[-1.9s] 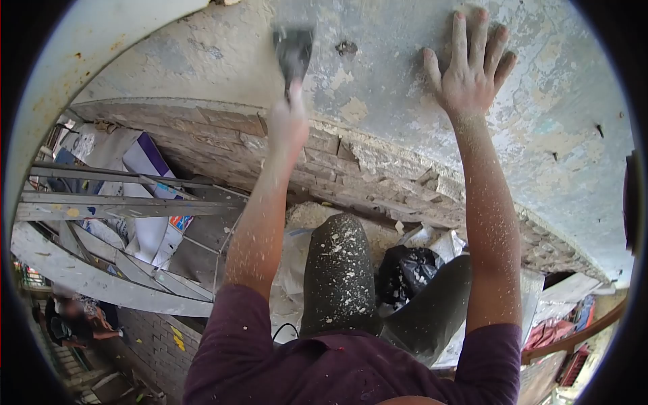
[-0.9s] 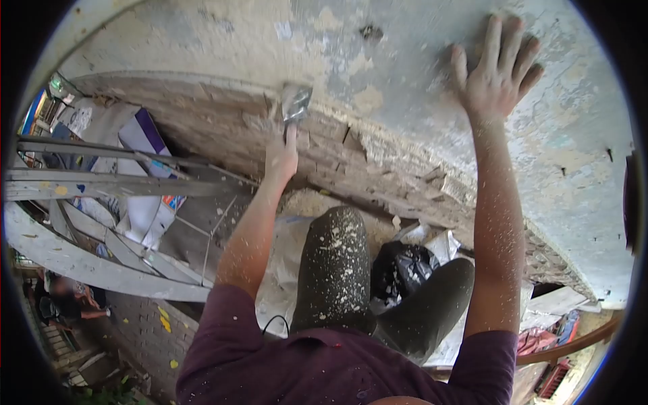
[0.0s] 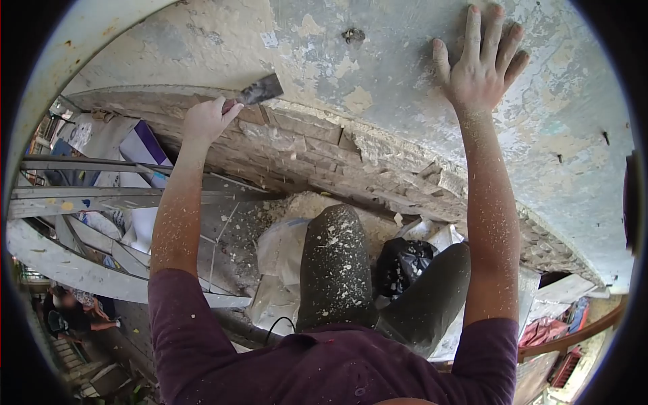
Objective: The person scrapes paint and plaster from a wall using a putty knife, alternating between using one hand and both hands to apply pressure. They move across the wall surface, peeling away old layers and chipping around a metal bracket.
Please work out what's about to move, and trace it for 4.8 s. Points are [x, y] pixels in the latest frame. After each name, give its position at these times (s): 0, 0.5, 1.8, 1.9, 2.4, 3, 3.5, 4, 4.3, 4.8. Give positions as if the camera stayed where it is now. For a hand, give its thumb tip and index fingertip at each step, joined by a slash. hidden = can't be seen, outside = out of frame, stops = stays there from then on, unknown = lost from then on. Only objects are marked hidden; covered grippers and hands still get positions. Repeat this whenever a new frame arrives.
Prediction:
putty knife with dark red handle: [243, 97] [234, 85] [402, 135] [360, 112] [355, 99] [388, 135] [360, 125] [288, 92] [312, 108] [332, 110]
left hand: [237, 103]/[220, 105] [241, 95]/[222, 95] outside outside [314, 2]/outside [310, 5]/outside [310, 8]/outside [306, 8]/outside stops

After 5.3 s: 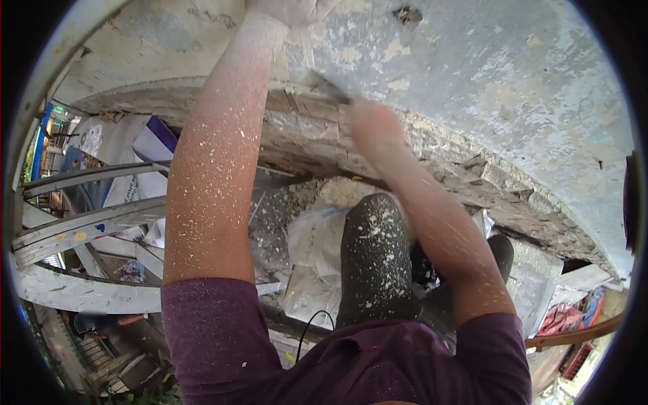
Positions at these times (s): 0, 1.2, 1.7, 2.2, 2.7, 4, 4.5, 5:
putty knife with dark red handle: [343, 97] [346, 81] [330, 89] [293, 78] [331, 72] [383, 75] [375, 84] [318, 41]
right hand: [350, 114]/[355, 110] [348, 91]/[356, 95] [280, 89]/[292, 85] [259, 101]/[269, 99] [349, 117]/[350, 97] unknown

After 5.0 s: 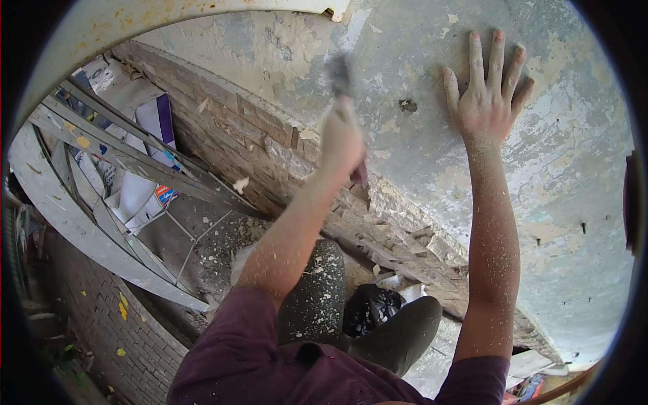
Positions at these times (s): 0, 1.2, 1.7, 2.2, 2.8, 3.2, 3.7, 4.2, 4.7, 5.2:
putty knife with dark red handle: [343, 101] [287, 75] [270, 71] [266, 103] [263, 107] [242, 89] [271, 107] [239, 78] [262, 100] [261, 83]
left hand: [349, 104]/[362, 130] [295, 70]/[297, 87] [277, 67]/[274, 67] [278, 104]/[283, 101] [265, 93]/[274, 107] [244, 74]/[253, 92] [269, 95]/[273, 104] [241, 68]/[248, 77] [267, 84]/[267, 97] [257, 66]/[252, 61]

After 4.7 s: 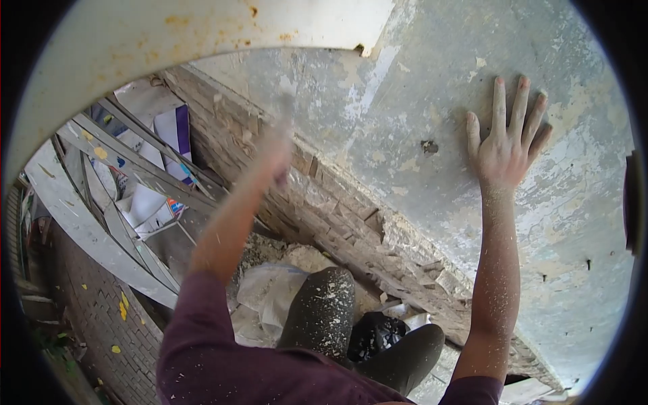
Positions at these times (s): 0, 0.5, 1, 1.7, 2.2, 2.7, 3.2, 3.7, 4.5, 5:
putty knife with dark red handle: [285, 128] [284, 109] [289, 84] [306, 72] [305, 30] [308, 4] [275, 29] [286, 72] [470, 26] [566, 67]
left hand: [291, 113]/[289, 125] [281, 93]/[276, 86] [298, 86]/[288, 69] [312, 85]/[311, 68] [314, 52]/[314, 33] [315, 9]/outside [281, 30]/[276, 25] [296, 71]/[292, 50] [488, 37]/outside [484, 53]/[488, 12]

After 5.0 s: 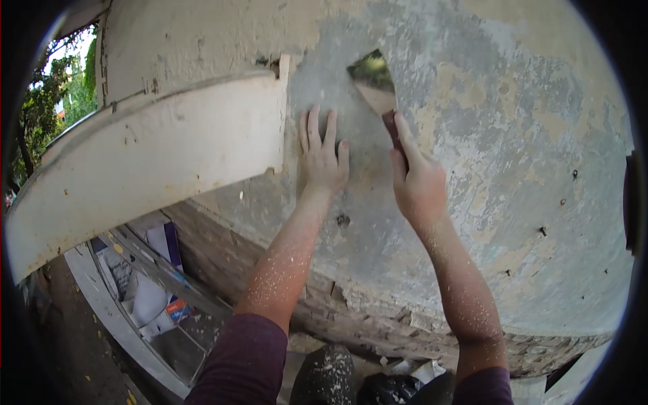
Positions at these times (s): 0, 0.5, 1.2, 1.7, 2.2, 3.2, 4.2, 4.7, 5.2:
putty knife with dark red handle: [386, 109] [334, 33] [369, 79] [398, 34] [409, 13] [270, 3] [357, 21] [346, 67] [274, 20]
right hand: [395, 151]/[399, 113] [348, 40]/[342, 38] [379, 91]/[377, 80] [406, 43]/[404, 35] [427, 25]/[430, 30] [268, 5]/outside [383, 43]/[389, 36] [425, 35]/[419, 10] [411, 12]/outside

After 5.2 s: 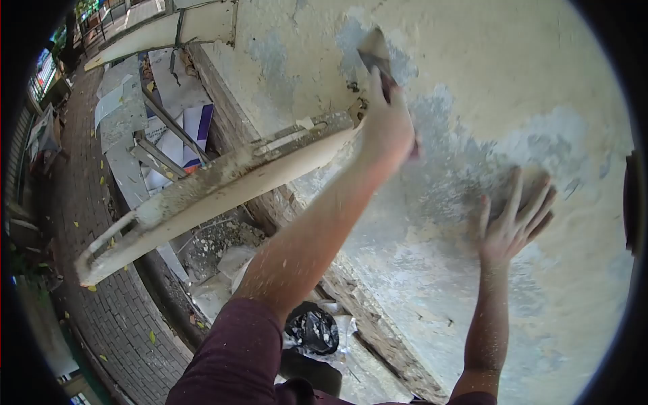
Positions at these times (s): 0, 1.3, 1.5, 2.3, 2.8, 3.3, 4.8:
putty knife with dark red handle: [384, 77] [335, 60] [349, 75] [316, 57] [291, 26] [326, 31] [355, 50]
left hand: [398, 91]/[379, 80] [334, 52]/[341, 55] [343, 63]/[349, 66] [323, 58]/[333, 63] [297, 24]/[307, 33] [320, 25]/[316, 23] [357, 43]/[347, 41]
right hand: [485, 193]/[518, 168] [559, 125]/[574, 88] [558, 123]/[572, 90] [553, 117]/[571, 85] stops

